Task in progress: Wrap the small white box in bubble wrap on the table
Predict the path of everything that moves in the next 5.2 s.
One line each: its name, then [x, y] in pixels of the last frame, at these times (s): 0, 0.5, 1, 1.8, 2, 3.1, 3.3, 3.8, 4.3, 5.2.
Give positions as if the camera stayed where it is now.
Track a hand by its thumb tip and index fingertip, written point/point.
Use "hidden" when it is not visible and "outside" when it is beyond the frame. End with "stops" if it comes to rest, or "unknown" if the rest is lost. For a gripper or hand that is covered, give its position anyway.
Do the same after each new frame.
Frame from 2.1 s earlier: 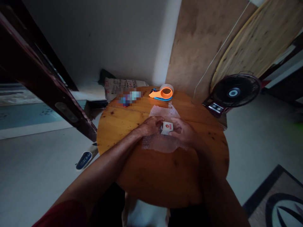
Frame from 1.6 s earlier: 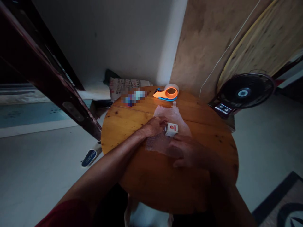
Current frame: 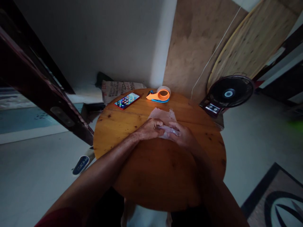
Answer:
left hand: [163, 132]/[164, 133] [164, 131]/[163, 132] [164, 132]/[161, 133] [164, 130]/[163, 129] [164, 130]/[164, 129] [148, 128]/[142, 123] [149, 130]/[142, 126] [152, 132]/[148, 133] [159, 130]/[156, 130] [153, 129]/[153, 130]
right hand: [168, 134]/[166, 127] [170, 131]/[169, 133] [170, 132]/[170, 134] [166, 134]/[164, 134] [163, 138]/[164, 134] [164, 137]/[165, 135] [164, 138]/[165, 135] [164, 138]/[164, 133] [164, 138]/[161, 132] [164, 138]/[162, 131]

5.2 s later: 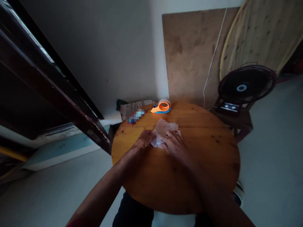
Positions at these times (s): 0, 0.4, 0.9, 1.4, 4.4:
bubble wrap sheet: [163, 134] [162, 133] [165, 132] [165, 132] [170, 136]
left hand: [155, 137]/[155, 139] [158, 138]/[157, 141] [159, 136]/[159, 137] [161, 141]/[162, 139] [164, 144]/[168, 144]
right hand: [163, 144]/[161, 139] [163, 144]/[160, 139] [163, 144]/[161, 141] [163, 144]/[161, 135] [177, 142]/[180, 144]

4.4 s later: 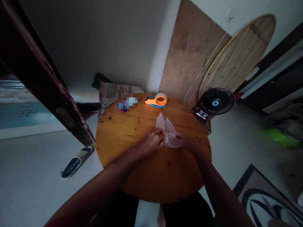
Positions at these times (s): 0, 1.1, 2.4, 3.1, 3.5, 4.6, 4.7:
bubble wrap sheet: [169, 133] [166, 130] [164, 131] [164, 134] [164, 129] stops
left hand: [163, 140]/[166, 141] [163, 141]/[166, 137] [163, 139]/[162, 138] [163, 140]/[165, 134] [164, 140]/[167, 137] stops
right hand: [173, 139]/[175, 142] [171, 139]/[171, 129] [167, 132]/[161, 131] [164, 126]/[161, 125] [169, 124]/[171, 118] [164, 121]/[163, 121] [165, 122]/[164, 121]

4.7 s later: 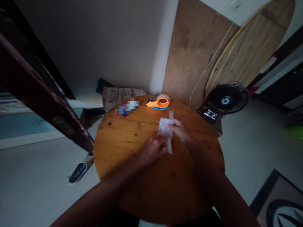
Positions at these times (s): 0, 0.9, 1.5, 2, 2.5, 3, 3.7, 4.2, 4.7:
bubble wrap sheet: [166, 132] [168, 144] [165, 147] [166, 150] stops
left hand: [165, 146]/[169, 144] [163, 145]/[163, 130] [162, 146]/[165, 145] [163, 150]/[166, 146] [168, 145]/[169, 145] [170, 152]/[172, 146] [171, 153]/[171, 144] [171, 154]/[172, 147] [171, 150]/[171, 148]
right hand: [166, 126]/[166, 124] [168, 144]/[167, 143] [170, 151]/[165, 149] [169, 153]/[162, 148] [169, 154]/[167, 144] [171, 148]/[167, 145] [174, 144]/[170, 142] [175, 144]/[171, 143] [173, 147]/[167, 145]

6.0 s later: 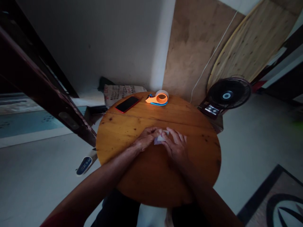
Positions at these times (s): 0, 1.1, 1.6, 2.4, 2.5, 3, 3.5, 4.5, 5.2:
bubble wrap sheet: [161, 137] [165, 137] [165, 136] [166, 136] [166, 137] [165, 138] [168, 135] [167, 135] [165, 138]
left hand: [164, 130]/[164, 132] [168, 138]/[167, 129] [167, 139]/[164, 126] [168, 140]/[165, 125] [168, 141]/[164, 125] [166, 140]/[166, 132] [167, 141]/[167, 128] [167, 139]/[165, 127] [164, 136]/[161, 128]
right hand: [164, 141]/[161, 133] [167, 140]/[168, 130] [168, 140]/[169, 131] [170, 139]/[170, 130] [169, 139]/[170, 130] [170, 139]/[168, 135] [173, 141]/[179, 126] [169, 140]/[174, 127] [170, 136]/[171, 129]

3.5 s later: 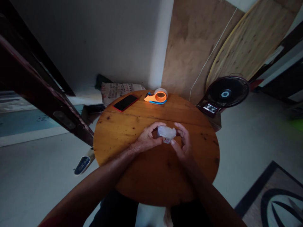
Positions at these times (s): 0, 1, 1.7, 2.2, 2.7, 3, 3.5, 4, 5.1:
left hand: [166, 140]/[166, 126] [166, 138]/[164, 126] [163, 135]/[160, 127] [154, 128]/[156, 124] [155, 132]/[157, 129] [158, 134]/[159, 132] [160, 135]/[160, 132] stops
right hand: [172, 140]/[178, 125] [168, 139]/[173, 126] [169, 135]/[170, 128] [175, 133]/[171, 129] [173, 136]/[171, 132] [172, 136]/[170, 133] [170, 135]/[168, 132] [175, 131]/[172, 128] [167, 132]/[165, 133]

